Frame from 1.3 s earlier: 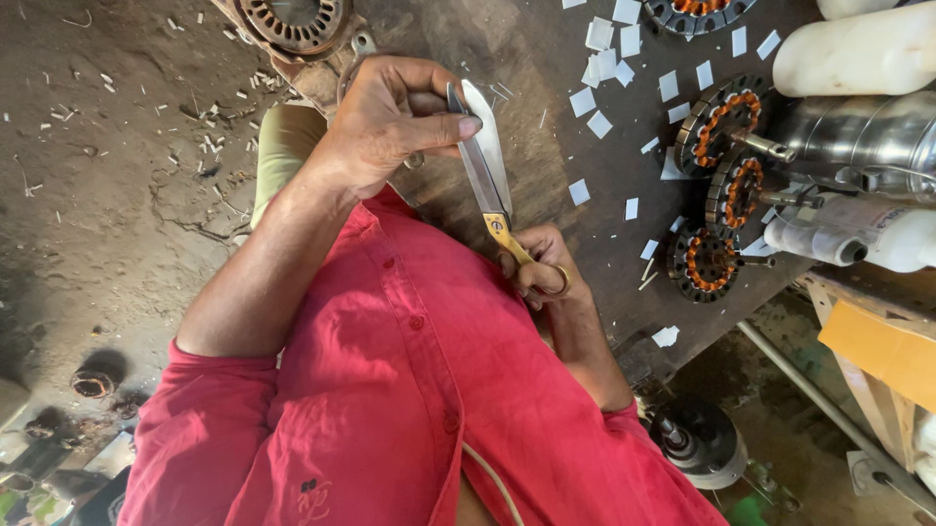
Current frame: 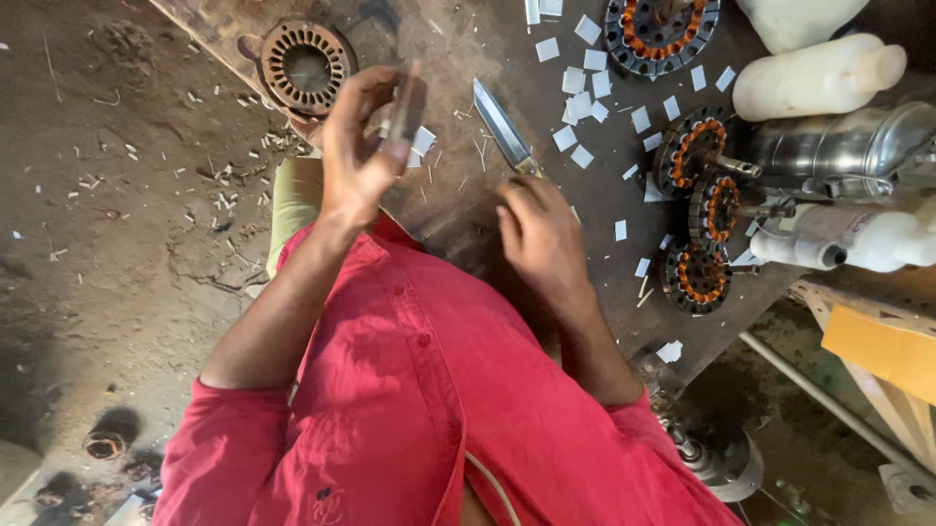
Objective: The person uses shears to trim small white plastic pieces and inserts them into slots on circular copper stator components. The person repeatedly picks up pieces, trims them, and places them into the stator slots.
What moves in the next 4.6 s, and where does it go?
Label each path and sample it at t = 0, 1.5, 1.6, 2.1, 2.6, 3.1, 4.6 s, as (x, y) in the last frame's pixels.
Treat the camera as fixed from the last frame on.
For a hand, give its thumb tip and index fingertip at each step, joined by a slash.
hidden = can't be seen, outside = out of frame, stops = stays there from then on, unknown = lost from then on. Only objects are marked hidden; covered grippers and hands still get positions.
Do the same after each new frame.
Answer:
slotted stator core with white inserts: (402, 111) (379, 136) (377, 132) (375, 130) (371, 135) (358, 131) (388, 125)
small white plastic piece: (423, 140) (417, 158) (409, 162) (402, 160) hidden hidden hidden
left hand: (401, 140)/(390, 69) (378, 116)/(381, 92) (378, 116)/(382, 96) (380, 109)/(378, 94) (377, 115)/(378, 103) (369, 118)/(366, 104) (392, 122)/(383, 86)
right hand: (501, 210)/(502, 185) (428, 179)/(425, 165) (421, 173)/(417, 161) (417, 164)/(423, 169) (414, 160)/(421, 164) (414, 176)/(411, 167) (461, 167)/(458, 156)

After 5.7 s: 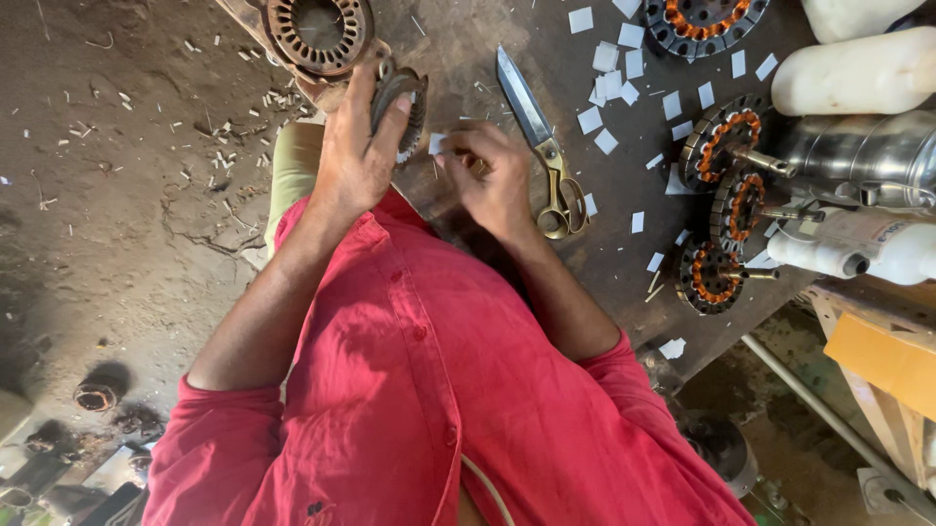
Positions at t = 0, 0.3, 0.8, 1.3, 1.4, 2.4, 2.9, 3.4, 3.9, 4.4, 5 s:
slotted stator core with white inserts: (398, 115) (395, 113) (399, 110) (390, 114) (382, 115) (381, 108) (403, 97) (409, 98) (402, 101) stops
small white plastic piece: hidden hidden hidden hidden hidden (456, 140) (467, 141) (424, 134) (421, 143) (425, 135) hidden
left hand: (399, 100)/(385, 61) (401, 100)/(392, 57) (401, 96)/(384, 58) (393, 100)/(377, 71) (391, 99)/(371, 70) (409, 132)/(381, 63) (414, 109)/(409, 68) (417, 81)/(412, 57) (408, 86)/(405, 53) (405, 83)/(398, 48) (407, 90)/(404, 59)
right hand: (440, 158)/(438, 142) (430, 154)/(432, 141) (438, 145)/(448, 147) (433, 129)/(448, 133) (426, 133)/(433, 132) (446, 120)/(457, 99) (473, 149)/(476, 130) (432, 147)/(433, 138) (434, 145)/(442, 152) (432, 152)/(431, 136) (425, 133)/(445, 100)

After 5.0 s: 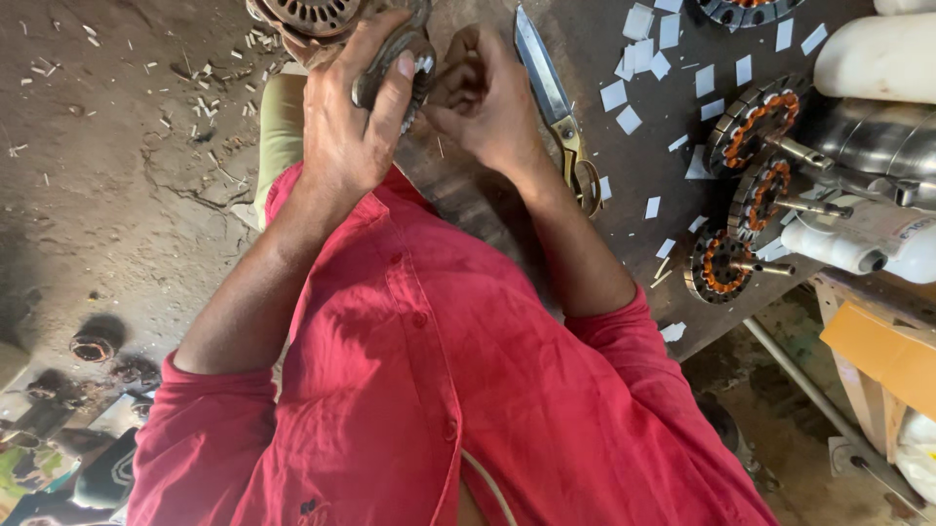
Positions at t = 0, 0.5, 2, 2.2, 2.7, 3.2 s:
brass-handled shears: (563, 127) (563, 127) (580, 141) (528, 192) (516, 186) (510, 186)
slotted stator core with white inserts: (396, 76) (438, 72) (443, 113) stops
small white plastic piece: (639, 56) (660, 34) (452, 55) (462, 61) (482, 96) (478, 96)
left hand: (406, 61)/(402, 19) (431, 132)/(475, 98) (461, 62)/(468, 51) (451, 50)/(463, 42) (473, 112)/(478, 82) (478, 111)/(479, 93)
right hand: (428, 104)/(452, 65) (653, 39)/(676, 27) (575, 201)/(582, 203) (604, 257)/(551, 254) (598, 254)/(532, 251) (583, 256)/(528, 252)

